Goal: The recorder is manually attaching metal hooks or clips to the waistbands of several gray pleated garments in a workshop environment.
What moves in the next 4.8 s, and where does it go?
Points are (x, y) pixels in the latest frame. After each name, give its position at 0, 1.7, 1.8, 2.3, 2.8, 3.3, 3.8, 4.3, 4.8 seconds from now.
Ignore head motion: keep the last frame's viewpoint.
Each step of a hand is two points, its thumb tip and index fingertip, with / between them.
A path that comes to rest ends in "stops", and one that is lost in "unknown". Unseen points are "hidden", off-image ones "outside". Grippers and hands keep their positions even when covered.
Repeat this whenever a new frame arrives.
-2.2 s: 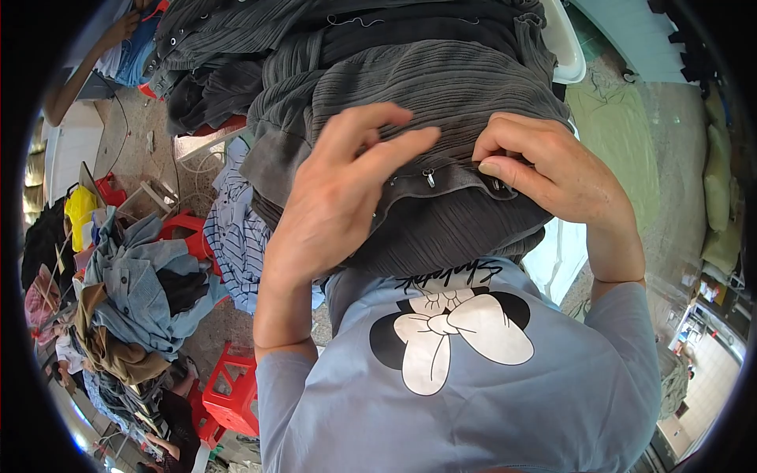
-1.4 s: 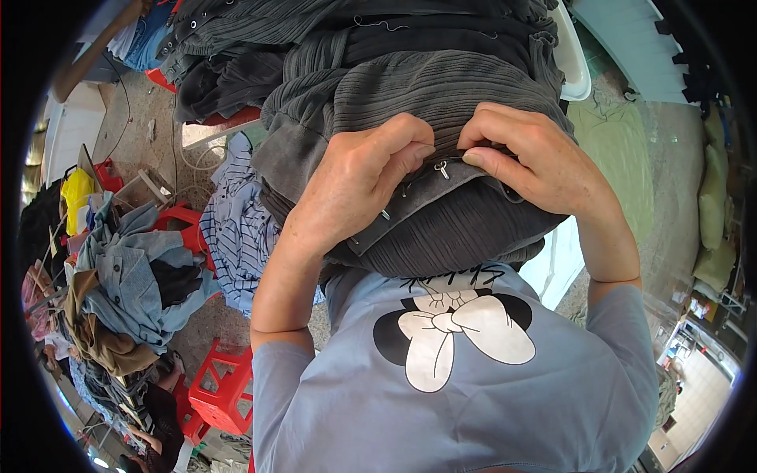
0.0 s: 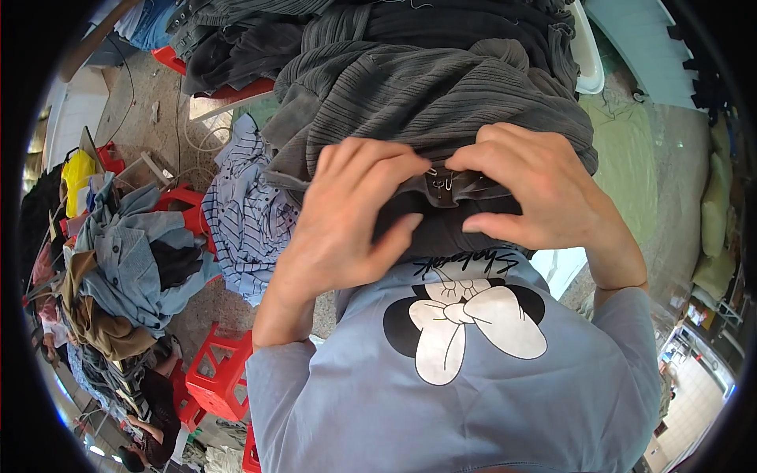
gray pleated garment with metal hooks: (432, 118) (427, 115) (426, 116) (423, 116) (417, 115) (415, 125) stops
left hand: (393, 216)/(407, 176) (436, 177)/(436, 168) (437, 177)/(437, 169) (428, 155)/(426, 159) (388, 137)/(397, 142) (401, 201)/(402, 179) (405, 196)/(402, 189) (416, 202)/(415, 194) (398, 182)/(393, 175)
right hand: (477, 210)/(473, 173) (475, 167)/(475, 155) (472, 165)/(471, 158) (471, 156)/(477, 150) (451, 152)/(456, 144) (443, 153)/(451, 143) (453, 175)/(459, 161) (451, 171)/(452, 158) (449, 176)/(450, 162)

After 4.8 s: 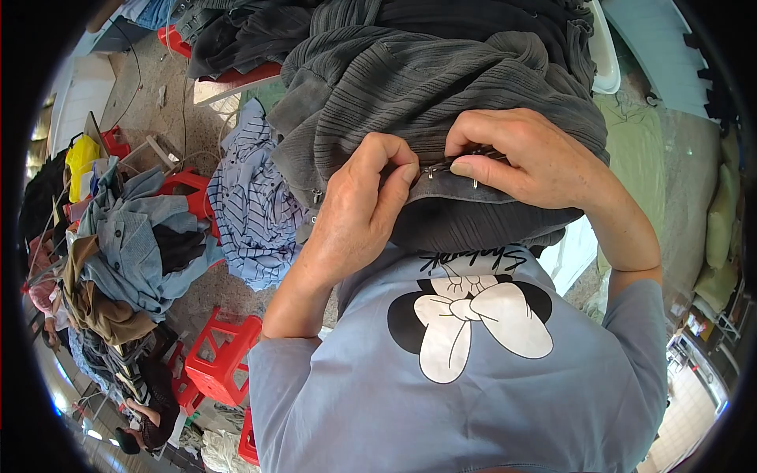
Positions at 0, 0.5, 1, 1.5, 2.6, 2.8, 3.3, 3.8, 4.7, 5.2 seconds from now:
gray pleated garment with metal hooks: (432, 116) (428, 116) (426, 120) (427, 119) (437, 110) (438, 109) (436, 116) (445, 113) (439, 114) (447, 114)
left hand: (407, 172)/(402, 165) (414, 171)/(411, 145) (406, 166)/(404, 145) (356, 169)/(357, 154) (457, 164)/(453, 167) (456, 161)/(450, 166) (332, 239)/(347, 255) (474, 168)/(464, 164) (475, 141)/(468, 145) (460, 202)/(479, 141)
right hand: (460, 168)/(462, 154) (453, 170)/(460, 161) (454, 172)/(461, 163) (461, 155)/(462, 151) (493, 174)/(497, 166) (493, 174)/(494, 166) (503, 142)/(497, 149) (522, 135)/(516, 142) (497, 167)/(501, 155) (564, 214)/(566, 161)

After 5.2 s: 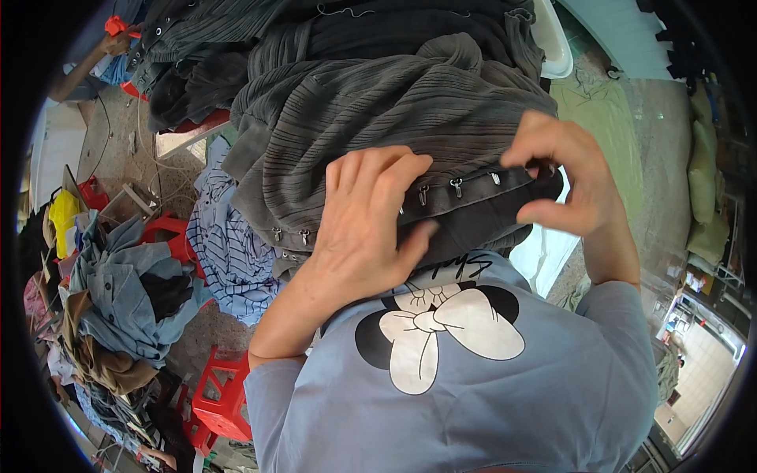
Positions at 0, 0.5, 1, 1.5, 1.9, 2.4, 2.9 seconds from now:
gray pleated garment with metal hooks: (384, 137) (394, 137) (415, 140) (416, 138) (425, 137) (418, 136) (431, 130)
left hand: (414, 220)/(418, 159) (377, 244)/(382, 165) (438, 201)/(454, 179) (446, 179)/(447, 174) (456, 173)/(452, 163) (451, 177)/(453, 169) (474, 208)/(475, 188)
right hand: (519, 215)/(511, 162) (544, 175)/(544, 162) (556, 196)/(561, 184) (551, 198)/(553, 183) (513, 175)/(513, 159) (493, 186)/(493, 170) (525, 164)/(527, 151)

